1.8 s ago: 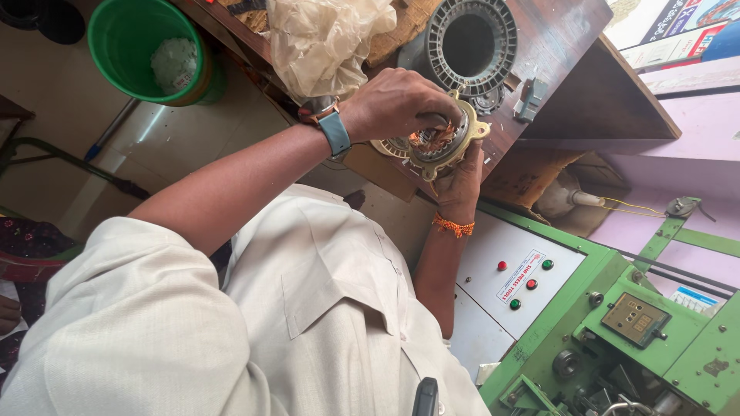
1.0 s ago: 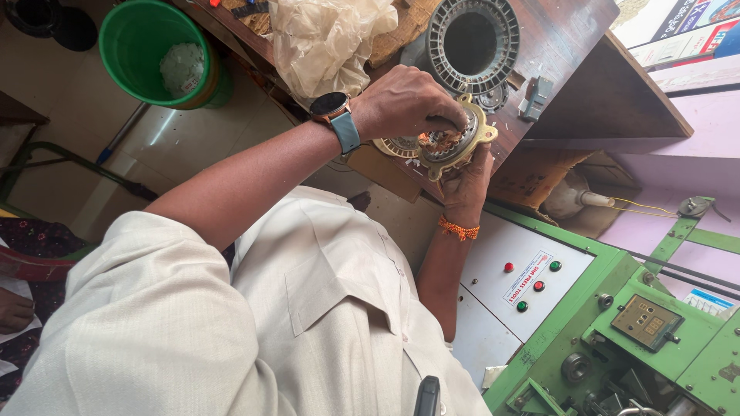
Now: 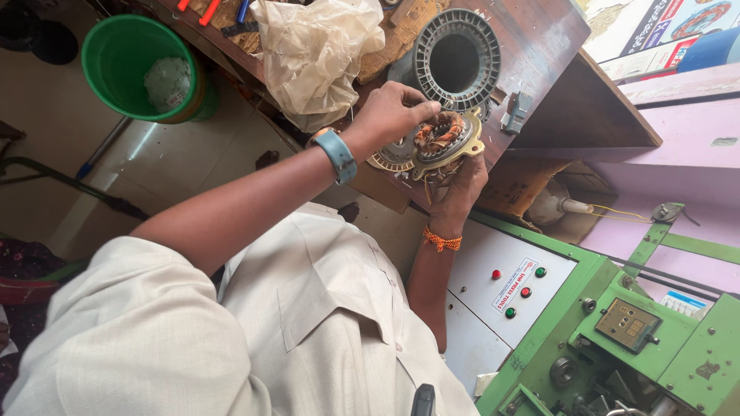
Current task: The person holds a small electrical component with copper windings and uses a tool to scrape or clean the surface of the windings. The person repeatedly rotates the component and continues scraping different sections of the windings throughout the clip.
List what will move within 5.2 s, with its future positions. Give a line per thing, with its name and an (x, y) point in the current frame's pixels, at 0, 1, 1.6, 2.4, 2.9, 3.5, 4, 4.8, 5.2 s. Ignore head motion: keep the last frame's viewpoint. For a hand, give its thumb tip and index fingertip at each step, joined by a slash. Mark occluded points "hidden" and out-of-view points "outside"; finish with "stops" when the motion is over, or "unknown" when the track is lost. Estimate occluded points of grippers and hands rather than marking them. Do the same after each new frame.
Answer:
small motor stator with copper windings: (445, 141) (480, 106) (498, 83) (526, 44) (496, 80) (520, 81) (534, 55) (456, 101) (452, 99)
left hand: (437, 107)/(427, 106) (451, 104)/(451, 85) (478, 67)/(494, 53) (506, 23)/(521, 8) (482, 71)/(496, 56) (503, 60)/(496, 54) (527, 88)/(509, 19) (452, 132)/(455, 52) (442, 127)/(464, 61)
right hand: (476, 155)/(458, 138) (477, 145)/(518, 107) (516, 108)/(518, 86) (552, 59)/(536, 58) (522, 96)/(515, 94) (514, 107)/(550, 86) (532, 88)/(591, 61) (455, 130)/(464, 103) (448, 126)/(454, 105)

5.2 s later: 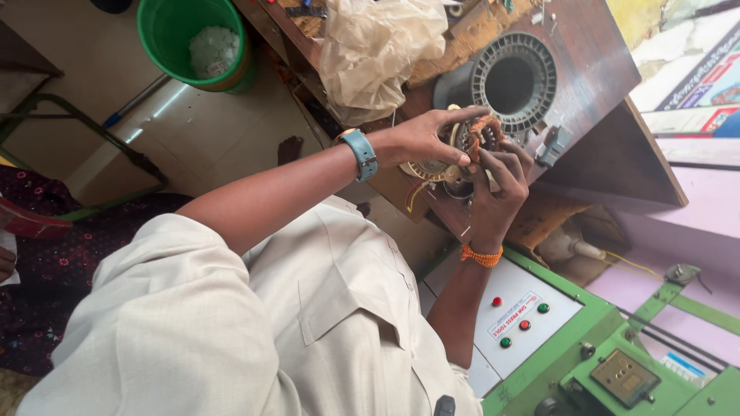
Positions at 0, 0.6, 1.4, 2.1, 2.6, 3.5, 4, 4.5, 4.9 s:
small motor stator with copper windings: (476, 141) (484, 121) (474, 139) (427, 148) (415, 161) (411, 165) (411, 163) (407, 163) (402, 162)
left hand: (462, 165)/(493, 108) (485, 107)/(481, 94) (466, 136)/(461, 127) (431, 145)/(426, 133) (417, 154)/(414, 148) (410, 159)/(408, 152) (406, 158)/(411, 149) (405, 162)/(406, 151) (403, 161)/(403, 150)
right hand: (468, 165)/(477, 148) (474, 141)/(487, 130) (455, 152)/(471, 143) (425, 159)/(434, 151) (416, 169)/(423, 161) (420, 166)/(420, 163) (421, 163)/(421, 160) (415, 162)/(415, 158) (407, 163)/(409, 159)

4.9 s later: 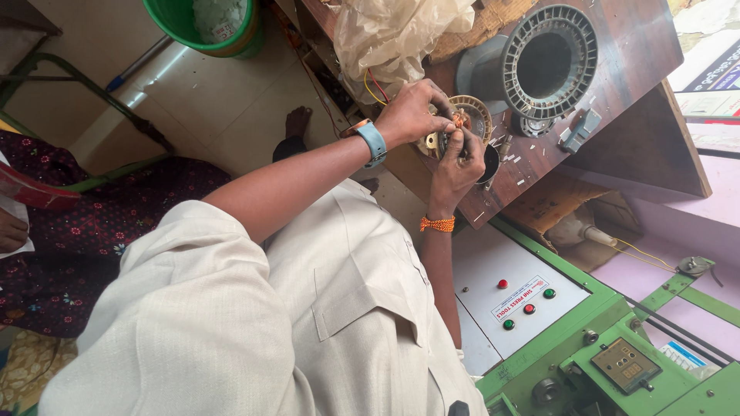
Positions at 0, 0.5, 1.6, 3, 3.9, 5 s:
small motor stator with copper windings: (449, 128) (458, 123) (480, 127) (455, 154) (437, 143) (428, 145)
left hand: (448, 127)/(448, 115) (519, 98)/(531, 91) (625, 71)/(645, 69) (437, 160)/(438, 141) (431, 150)/(427, 141) (424, 152)/(418, 137)
right hand: (457, 129)/(456, 126) (467, 124)/(470, 119) (480, 130)/(487, 128) (456, 165)/(461, 157) (432, 157)/(440, 147) (419, 157)/(428, 146)

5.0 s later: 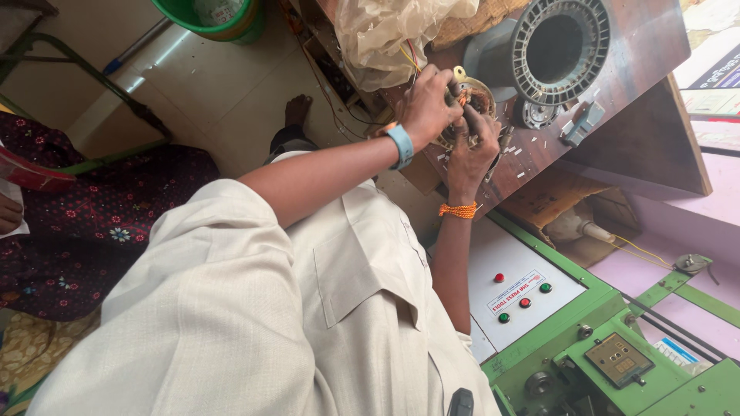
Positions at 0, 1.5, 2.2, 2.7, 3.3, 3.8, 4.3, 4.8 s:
small motor stator with copper windings: (465, 104) (491, 84) (502, 74) (488, 80) (520, 61) (529, 50) (529, 51) (552, 42)
left hand: (458, 113)/(453, 95) (477, 82)/(474, 64) (490, 74)/(487, 63) (474, 77)/(465, 68) (502, 60)/(499, 53) (518, 52)/(501, 44) (508, 53)/(507, 39) (530, 39)/(531, 29)
right hand: (455, 116)/(465, 104) (486, 93)/(497, 82) (496, 84)/(506, 73) (476, 91)/(487, 78) (510, 72)/(521, 60) (517, 63)/(528, 51) (514, 65)/(525, 51) (543, 52)/(553, 42)

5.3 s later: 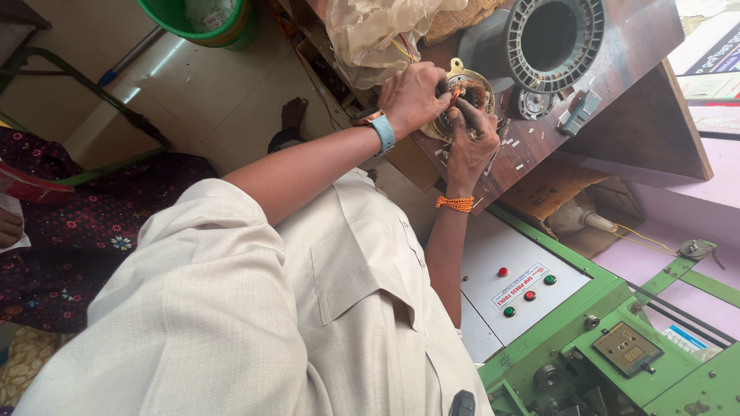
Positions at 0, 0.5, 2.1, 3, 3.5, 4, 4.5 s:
small motor stator with copper windings: (461, 97) (463, 98) (499, 77) (489, 76) (499, 78) (498, 68) (506, 66)
left hand: (450, 97)/(441, 90) (449, 99)/(442, 91) (491, 71)/(484, 69) unknown
right hand: (449, 109)/(461, 98) (449, 110)/(460, 100) (489, 87)/(500, 77) (490, 86)/(500, 77) (502, 88)/(508, 78) (497, 77)/(505, 68) (502, 74)/(511, 66)

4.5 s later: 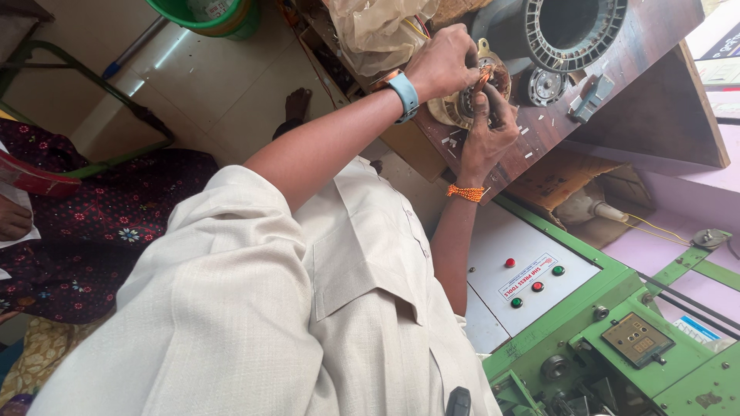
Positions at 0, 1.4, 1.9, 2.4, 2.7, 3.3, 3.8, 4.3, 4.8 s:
small motor stator with copper windings: (482, 83) (499, 83) (495, 85) (496, 81) (492, 81) (480, 84) (476, 84) (478, 81) (485, 85)
left hand: (478, 72)/(471, 66) (483, 75)/(484, 66) (476, 87)/(471, 82) (476, 87)/(475, 76) (474, 81)/(472, 73) (458, 84)/(455, 76) (457, 87)/(450, 76) (458, 80)/(457, 70) (461, 84)/(470, 74)
right hand: (477, 92)/(488, 83) (482, 101)/(495, 96) (478, 100)/(490, 96) (478, 97)/(489, 92) (475, 94)/(486, 90) (464, 99)/(474, 95) (458, 99)/(468, 96) (460, 97)/(470, 94) (464, 101)/(475, 97)

